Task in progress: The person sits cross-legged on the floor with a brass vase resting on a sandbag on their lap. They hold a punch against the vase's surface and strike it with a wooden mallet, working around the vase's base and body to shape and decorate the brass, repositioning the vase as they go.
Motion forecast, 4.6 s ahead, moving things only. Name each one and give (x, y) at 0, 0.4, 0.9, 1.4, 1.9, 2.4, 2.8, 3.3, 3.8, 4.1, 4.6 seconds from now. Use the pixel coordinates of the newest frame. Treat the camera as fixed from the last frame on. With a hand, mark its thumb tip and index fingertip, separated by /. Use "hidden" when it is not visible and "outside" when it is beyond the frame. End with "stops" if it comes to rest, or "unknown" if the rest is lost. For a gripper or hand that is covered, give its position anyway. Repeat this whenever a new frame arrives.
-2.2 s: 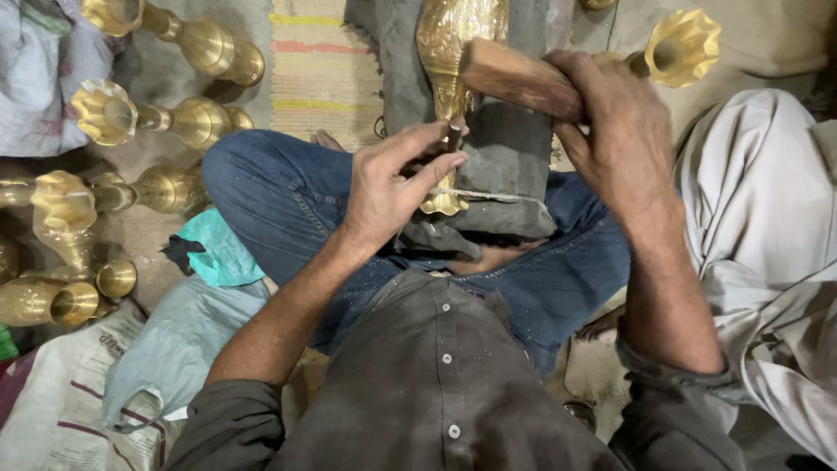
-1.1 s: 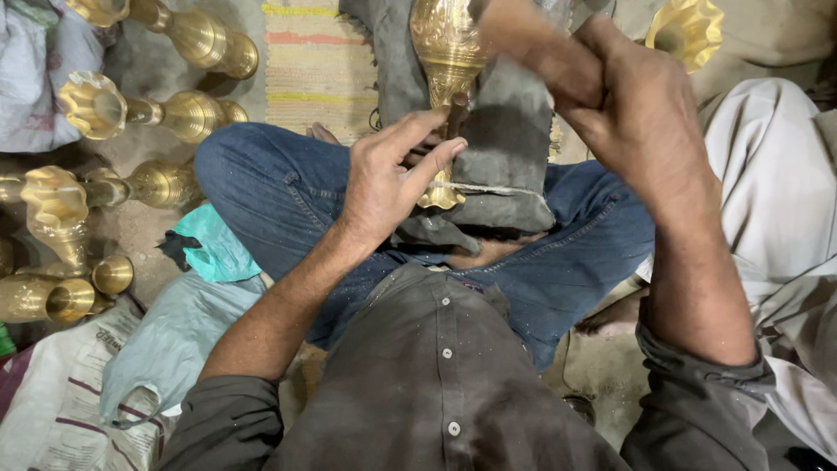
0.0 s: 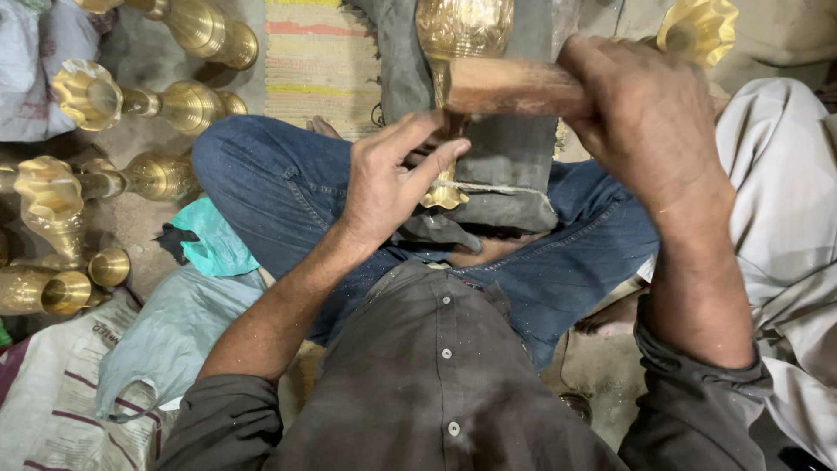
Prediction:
wooden mallet: (565, 90) (563, 81) (561, 76) (560, 78) (564, 90) (572, 84) (569, 62) (564, 89) (564, 70) (569, 88) (567, 75)
right hand: (559, 101)/(580, 74) (554, 112)/(572, 50) (555, 112)/(568, 45) (553, 110)/(571, 56) (575, 81)/(576, 65) (566, 94)/(581, 64) (560, 89)/(578, 47) (564, 106)/(574, 71) (552, 91)/(570, 47) (566, 102)/(581, 73) (556, 94)/(577, 63)

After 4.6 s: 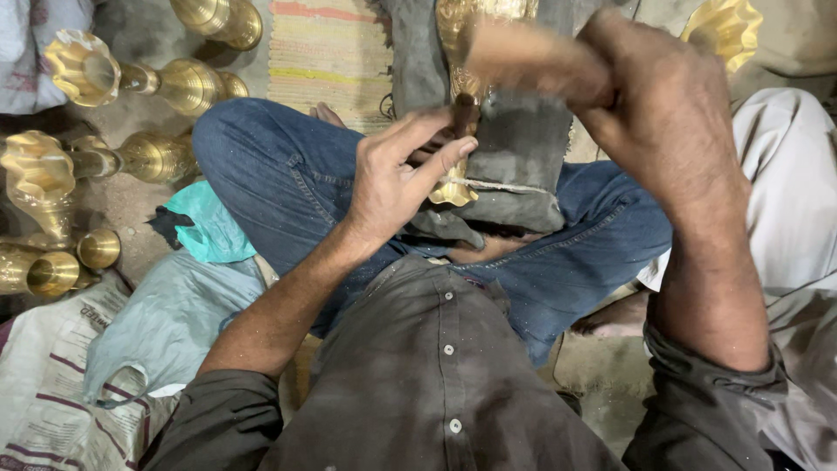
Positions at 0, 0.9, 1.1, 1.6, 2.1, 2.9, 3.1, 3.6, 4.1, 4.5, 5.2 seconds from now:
wooden mallet: (581, 73) (585, 84) (585, 56) (583, 85) (583, 84) (582, 59) (578, 55) (577, 58) (582, 79) (578, 57) (570, 67)
right hand: (568, 92)/(592, 62) (579, 103)/(593, 64) (581, 89)/(597, 37) (580, 101)/(594, 70) (578, 90)/(590, 68) (566, 85)/(589, 53) (571, 89)/(592, 50) (569, 93)/(587, 27) (570, 97)/(589, 60) (579, 94)/(598, 48) (563, 98)/(581, 53)

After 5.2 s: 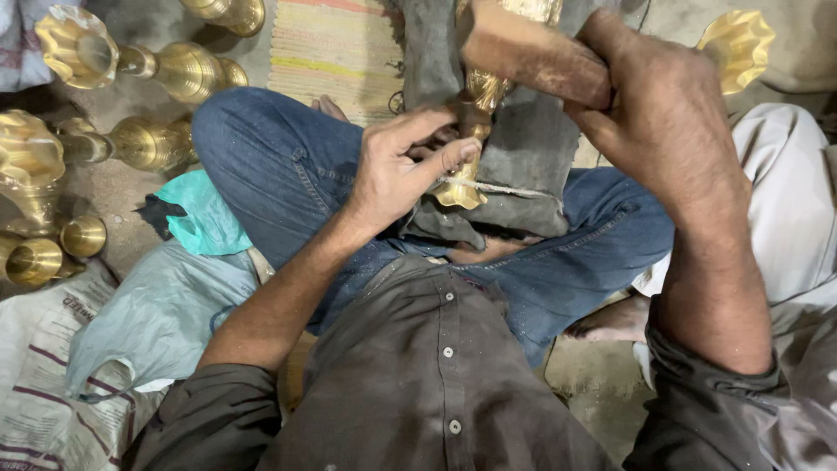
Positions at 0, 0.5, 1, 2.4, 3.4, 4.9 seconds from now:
wooden mallet: (578, 72) (588, 82) (584, 57) (579, 84) (573, 105) (479, 202)
dark metal punch: (464, 116) (465, 123) (466, 120) (468, 132) (448, 131) (471, 83)
engraved brass vase: (488, 79) (488, 79) (488, 79) (488, 79) (488, 79) (488, 23)
left hand: (471, 150)/(466, 118) (473, 153)/(474, 116) (472, 154)/(472, 118) (473, 159)/(476, 124) (463, 151)/(452, 122) (476, 114)/(474, 70)
right hand: (568, 103)/(590, 59) (575, 101)/(597, 67) (584, 91)/(599, 47) (572, 101)/(594, 74) (577, 134)/(598, 97) (474, 207)/(487, 181)

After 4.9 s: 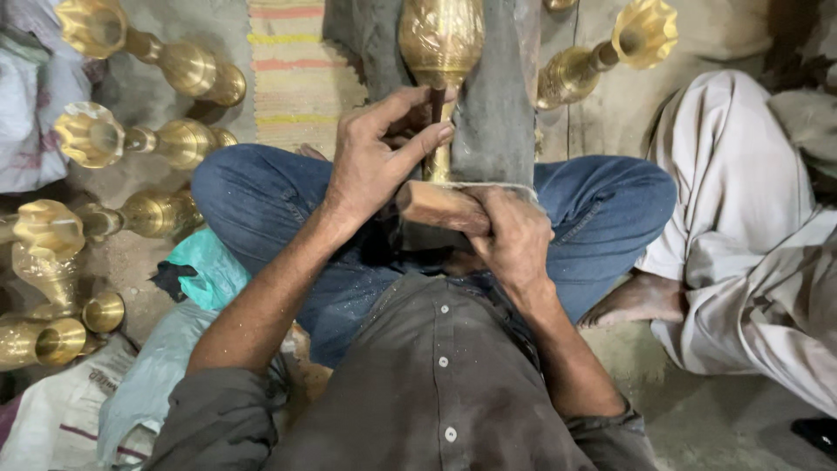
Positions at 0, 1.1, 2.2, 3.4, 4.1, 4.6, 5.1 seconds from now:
wooden mallet: (468, 215) (544, 98) (571, 93) (565, 127) (583, 121) (559, 146) (592, 143)
dark metal punch: (435, 107) (462, 107) (471, 112) (479, 120) (483, 127) (486, 132) (487, 136)
left hand: (446, 133)/(436, 96) (462, 135)/(456, 101) (470, 138)/(463, 107) (474, 148)/(472, 119) (472, 155)/(474, 125) (475, 159)/(482, 126) (477, 163)/(486, 129)
right hand: (465, 221)/(471, 193) (545, 134)/(562, 79) (543, 143)/(565, 107) (550, 158)/(564, 142) (552, 157)/(575, 125) (560, 171)/(582, 150) (564, 160)/(582, 152)

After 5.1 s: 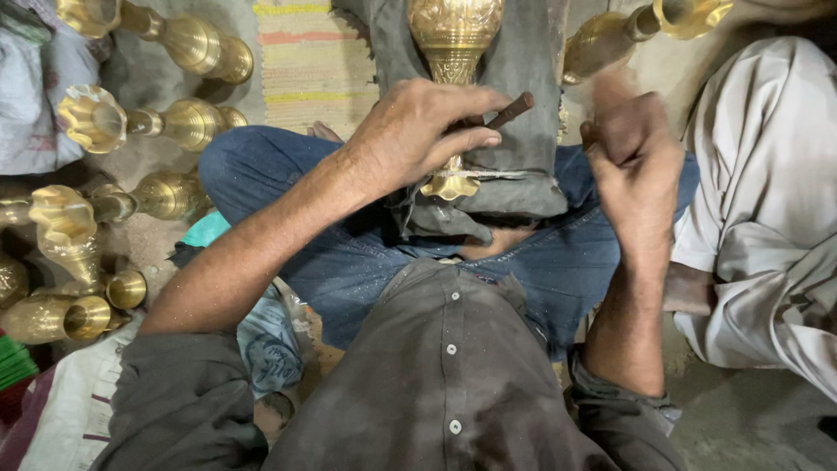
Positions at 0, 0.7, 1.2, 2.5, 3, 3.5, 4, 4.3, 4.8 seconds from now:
wooden mallet: (623, 120) (650, 93) (657, 95) (703, 107) (660, 128) (696, 123) (665, 139) (655, 140) (698, 127)
dark metal punch: (506, 114) (507, 117) (507, 128) (524, 133) (535, 132) (532, 134) (523, 140) stops
left hand: (495, 143)/(506, 106) (495, 149)/(503, 109) (492, 159)/(507, 116) (508, 158)/(525, 125) (519, 159)/(535, 123) (517, 161)/(534, 124) (504, 165)/(526, 136) stops
right hand: (590, 140)/(611, 130) (604, 142)/(629, 112) (608, 136)/(644, 117) (638, 126)/(691, 92) (635, 146)/(660, 141) (640, 151)/(666, 139) (647, 140)/(679, 134) (643, 141)/(673, 132) (666, 155)/(688, 125)

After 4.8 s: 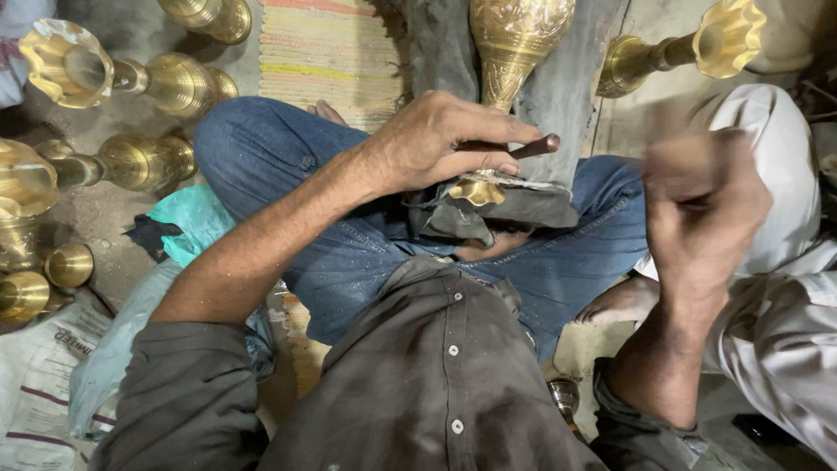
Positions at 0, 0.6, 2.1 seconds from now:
wooden mallet: (689, 157) (668, 158) (475, 208)
dark metal punch: (531, 149) (528, 152) (438, 148)
engraved brass vase: (513, 48) (513, 48) (504, 32)
left hand: (510, 170)/(533, 142) (507, 174)/(531, 142) (423, 178)/(427, 139)
right hand: (657, 179)/(681, 154) (652, 166)/(679, 153) (480, 216)/(484, 178)

